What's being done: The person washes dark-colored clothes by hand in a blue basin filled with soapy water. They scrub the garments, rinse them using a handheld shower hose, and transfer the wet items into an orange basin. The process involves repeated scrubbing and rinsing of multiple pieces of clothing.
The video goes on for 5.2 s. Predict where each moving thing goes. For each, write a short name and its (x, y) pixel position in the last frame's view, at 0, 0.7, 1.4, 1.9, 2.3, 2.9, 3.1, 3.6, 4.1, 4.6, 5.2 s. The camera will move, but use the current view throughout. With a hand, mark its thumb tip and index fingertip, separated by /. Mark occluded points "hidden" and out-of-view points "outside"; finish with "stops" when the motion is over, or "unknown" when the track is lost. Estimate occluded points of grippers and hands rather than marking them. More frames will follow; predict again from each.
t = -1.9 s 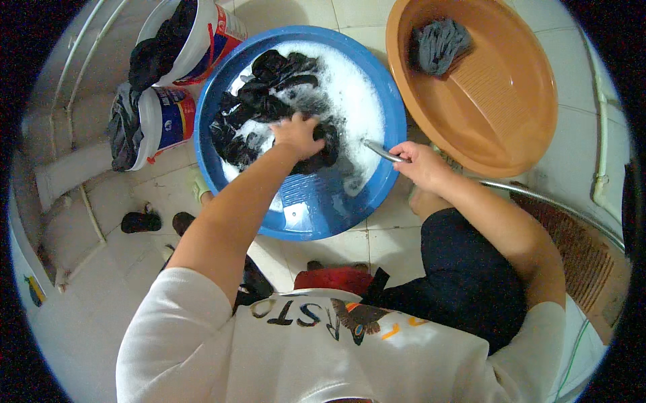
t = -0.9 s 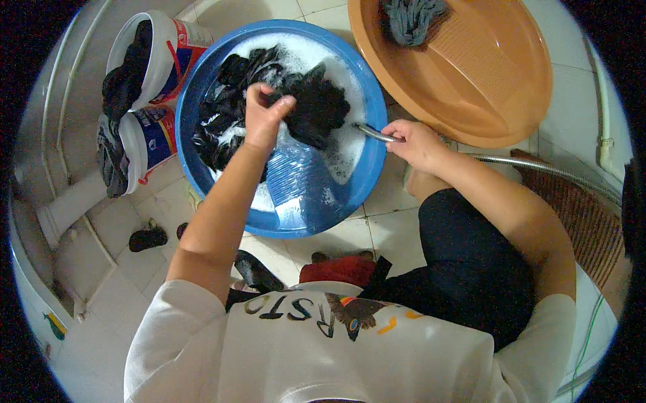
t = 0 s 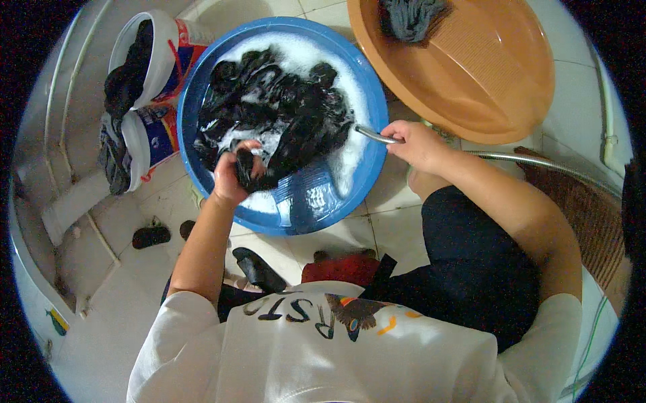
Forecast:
black wet garment: (298, 141) (303, 137) (302, 162) (277, 157) (292, 178) (290, 152) (298, 186) (292, 153) (313, 120) (300, 141) (301, 180)
metal shower hose: (378, 136) (379, 136) (373, 143) (373, 149) (376, 145) (376, 148) (379, 147) (377, 145) (381, 141) (376, 143) (376, 143)
left hand: (239, 150)/(260, 145) (310, 115)/(301, 107) (328, 170)/(316, 142) (290, 157)/(280, 149) (272, 161)/(276, 144) (296, 150)/(282, 141) (312, 202)/(303, 186) (284, 175)/(269, 143) (305, 112)/(300, 104) (291, 148)/(283, 135) (281, 176)/(265, 151)
right hand: (388, 146)/(384, 137) (393, 149)/(389, 138) (386, 155)/(382, 145) (384, 161)/(380, 150) (388, 160)/(384, 148) (386, 160)/(383, 150) (391, 160)/(387, 149) (388, 158)/(384, 148) (394, 154)/(390, 143) (387, 155)/(384, 145) (389, 156)/(383, 144)

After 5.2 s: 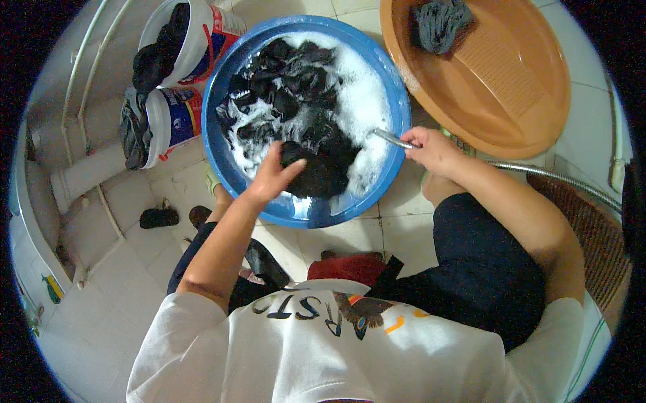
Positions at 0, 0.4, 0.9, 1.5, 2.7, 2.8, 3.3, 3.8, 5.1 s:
black wet garment: (321, 169) (334, 167) (333, 132) (328, 116) (274, 112) (245, 102) (349, 119) (341, 111) (335, 160)
metal shower hose: (396, 140) (399, 142) (395, 139) (396, 140) (394, 136) (394, 135) (405, 138) (397, 137) (457, 94)
left hand: (302, 162)/(288, 138) (337, 185)/(329, 162) (328, 152)/(312, 142) (322, 121)/(302, 98) (214, 160)/(181, 135) (168, 167)/(131, 130) (351, 136)/(354, 107) (336, 116)/(333, 108) (317, 149)/(303, 163)
right hand: (407, 154)/(402, 142) (408, 153)/(404, 143) (405, 152)/(402, 144) (409, 153)/(405, 143) (403, 147)/(400, 137) (404, 147)/(400, 137) (412, 148)/(408, 138) (409, 149)/(405, 141) (465, 108)/(464, 96)

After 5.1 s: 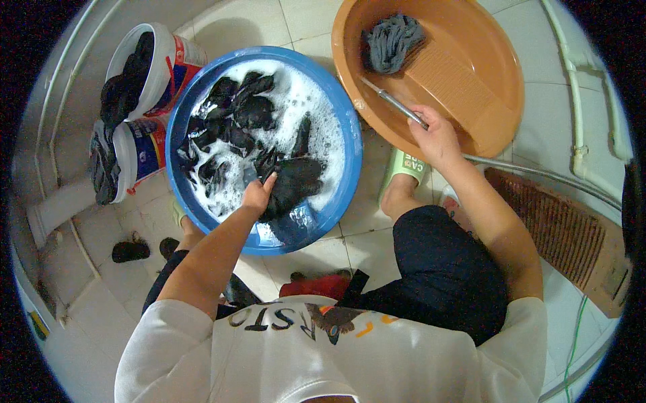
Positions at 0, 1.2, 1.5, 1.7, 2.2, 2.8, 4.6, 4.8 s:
black wet garment: (293, 183) (166, 210) (151, 237) (163, 209) (158, 197) (205, 223) (192, 199) (194, 200)
metal shower hose: (402, 108) (477, 254) (424, 324) (256, 254) (283, 222) (285, 252) (270, 119) (276, 113)
left hand: (275, 175)/(263, 189) (111, 324)/(107, 292) (105, 274)/(112, 248) (128, 228)/(151, 201) (105, 223)/(115, 196) (145, 226)/(170, 208) (158, 188)/(174, 178) (159, 189)/(175, 179)
right hand: (410, 120)/(409, 109) (236, 200)/(236, 145) (152, 210)/(179, 163) (144, 196)/(159, 168) (202, 189)/(202, 163) (186, 173)/(186, 175) (298, 136)/(287, 98) (301, 132)/(289, 93)

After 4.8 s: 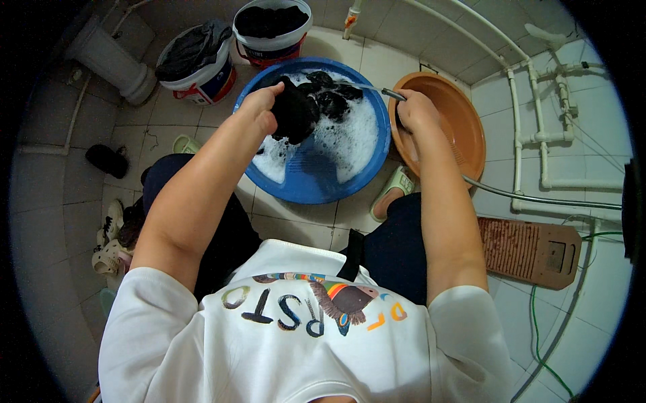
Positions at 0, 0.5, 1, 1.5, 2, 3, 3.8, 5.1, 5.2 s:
black wet garment: (293, 111) (288, 111) (292, 114) (266, 85) (245, 91) (245, 89) (250, 90) stops
metal shower hose: (394, 95) (404, 104) (406, 116) (384, 115) (339, 129) (335, 121) (336, 126) (344, 125) (345, 125)
left hand: (281, 84)/(291, 90) (276, 85)/(284, 91) (283, 87)/(292, 93) (249, 61)/(257, 69) (222, 68)/(232, 73) (225, 66)/(233, 73) (230, 67)/(239, 73) (235, 71)/(242, 77) (235, 71)/(241, 78)
right hand: (405, 105)/(401, 92) (419, 114)/(410, 102) (420, 123)/(413, 113) (398, 120)/(391, 111) (350, 129)/(343, 123) (349, 122)/(343, 115) (349, 126)/(342, 120) (357, 126)/(352, 120) (357, 126)/(352, 119)

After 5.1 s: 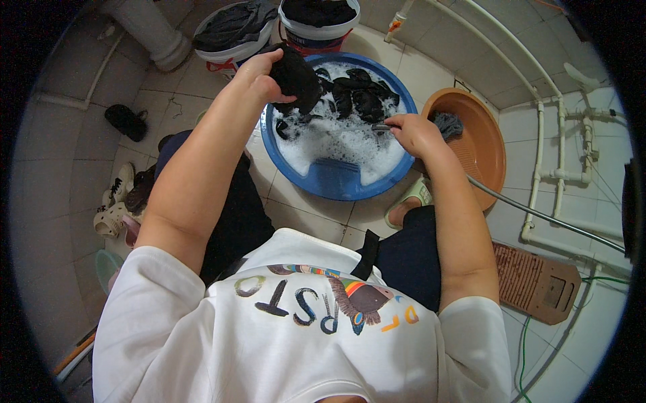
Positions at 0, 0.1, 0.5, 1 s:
metal shower hose: (382, 127) (382, 127) (385, 124) (401, 108)
right hand: (394, 131)/(390, 123) (394, 130)/(390, 123) (399, 128)/(394, 120) (412, 115)/(409, 106)

